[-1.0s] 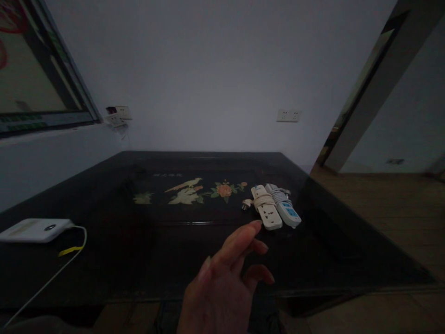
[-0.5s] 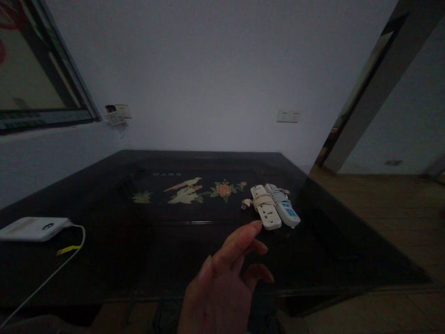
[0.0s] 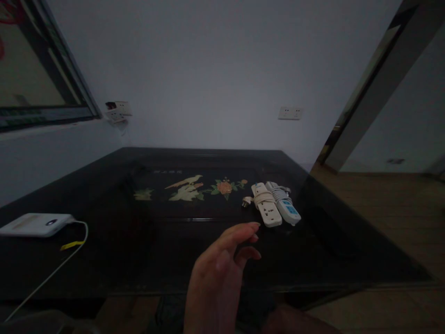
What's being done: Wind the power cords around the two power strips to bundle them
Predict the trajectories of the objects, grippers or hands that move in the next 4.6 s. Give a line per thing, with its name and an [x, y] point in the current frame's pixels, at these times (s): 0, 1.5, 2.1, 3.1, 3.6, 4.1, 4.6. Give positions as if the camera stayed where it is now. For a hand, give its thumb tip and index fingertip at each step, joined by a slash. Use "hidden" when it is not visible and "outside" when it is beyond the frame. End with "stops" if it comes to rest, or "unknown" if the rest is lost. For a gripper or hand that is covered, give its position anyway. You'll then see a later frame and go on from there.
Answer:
white power strip with cream cord: [266, 204] [263, 199] [236, 200] [227, 201] [228, 201] [227, 194] [225, 186]
left hand: [227, 251]/[245, 232] [218, 197]/[219, 201] [218, 204]/[219, 199] [215, 209]/[219, 199] [215, 209]/[219, 201] [216, 201]/[216, 194] [231, 208]/[231, 201]
right hand: [268, 327]/[255, 312] [256, 211]/[261, 189] [237, 211]/[236, 190] [230, 215]/[232, 192] [229, 214]/[234, 191] unknown

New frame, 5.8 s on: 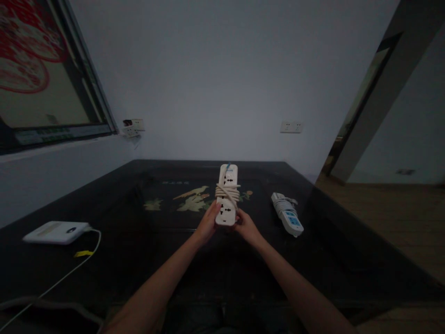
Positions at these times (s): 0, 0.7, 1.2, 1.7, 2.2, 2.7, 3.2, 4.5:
white power strip with cream cord: [227, 194] [237, 212] [229, 201] [226, 201] [237, 213] [243, 217] [227, 195] [240, 216]
left hand: [221, 203]/[225, 203] [231, 220]/[229, 219] [221, 208]/[225, 207] [222, 206]/[223, 208] [229, 218]/[229, 217] [231, 223]/[232, 221] [219, 204]/[220, 202] [226, 223]/[230, 218]
right hand: [228, 224]/[227, 213] [268, 194]/[272, 189] [266, 196]/[269, 197] [268, 194]/[276, 189] [270, 193]/[275, 189] [257, 201]/[252, 200] [237, 219]/[236, 217] [262, 209]/[257, 202]

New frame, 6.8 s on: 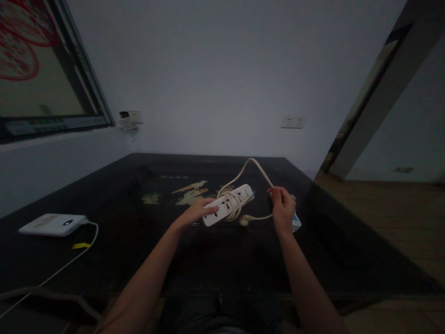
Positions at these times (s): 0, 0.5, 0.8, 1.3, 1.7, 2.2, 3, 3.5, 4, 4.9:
white power strip with cream cord: [228, 204] [231, 207] [223, 191] [212, 187] [218, 194] [232, 223] [211, 185] [205, 182] [228, 192] [221, 195]
left hand: [219, 210]/[220, 210] [214, 215]/[221, 210] [214, 200]/[217, 196] [208, 194]/[208, 192] [214, 200]/[213, 198] [216, 224]/[220, 222] [207, 192]/[206, 190] [203, 189]/[202, 188] [220, 202]/[220, 196] [213, 202]/[213, 201]
right hand: [274, 188]/[267, 193] [250, 204]/[247, 202] [242, 213]/[235, 206] [232, 218]/[232, 221] [253, 193]/[249, 197] [257, 195]/[255, 195] [240, 206]/[237, 204] [224, 225]/[219, 215] [207, 244]/[205, 215] unknown

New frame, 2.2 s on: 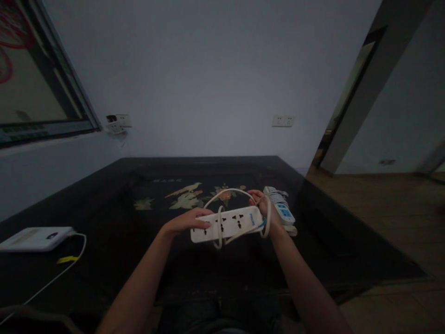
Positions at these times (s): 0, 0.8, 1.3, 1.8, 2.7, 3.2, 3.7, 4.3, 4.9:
white power strip with cream cord: [227, 224] [204, 187] [198, 184] [221, 193] [215, 196] [215, 198] [212, 189] [207, 188] [202, 190]
left hand: [210, 226]/[215, 224] [201, 194]/[200, 193] [197, 191]/[196, 191] [214, 203]/[214, 198] [207, 204]/[207, 203] [200, 207]/[208, 202] [204, 196]/[208, 193] [202, 194]/[205, 193] [200, 195]/[201, 196]
right hand: [250, 194]/[249, 194] [235, 207]/[232, 205] [219, 227]/[214, 217] [203, 247]/[200, 218] unknown

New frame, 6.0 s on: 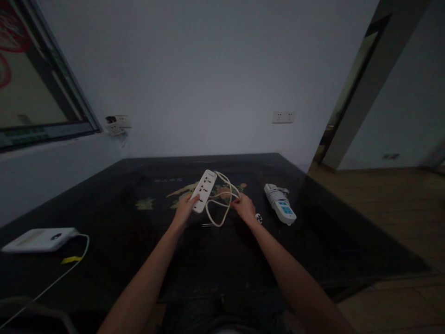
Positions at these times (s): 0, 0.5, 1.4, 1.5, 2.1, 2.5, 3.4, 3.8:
white power strip with cream cord: [203, 190] [201, 192] [201, 190] [202, 190] [212, 202] [216, 216] [215, 207] [217, 205]
left hand: [201, 195]/[201, 196] [198, 197]/[197, 196] [197, 197]/[196, 193] [197, 197]/[197, 194] [201, 205]/[205, 203] [204, 218]/[209, 216] [201, 210]/[206, 210] [202, 210]/[207, 210]
right hand: [232, 204]/[235, 203] [237, 198]/[241, 190] [217, 204]/[216, 206] [220, 201]/[221, 203] [245, 184]/[247, 177] [244, 193]/[242, 191] [229, 193]/[228, 185] unknown

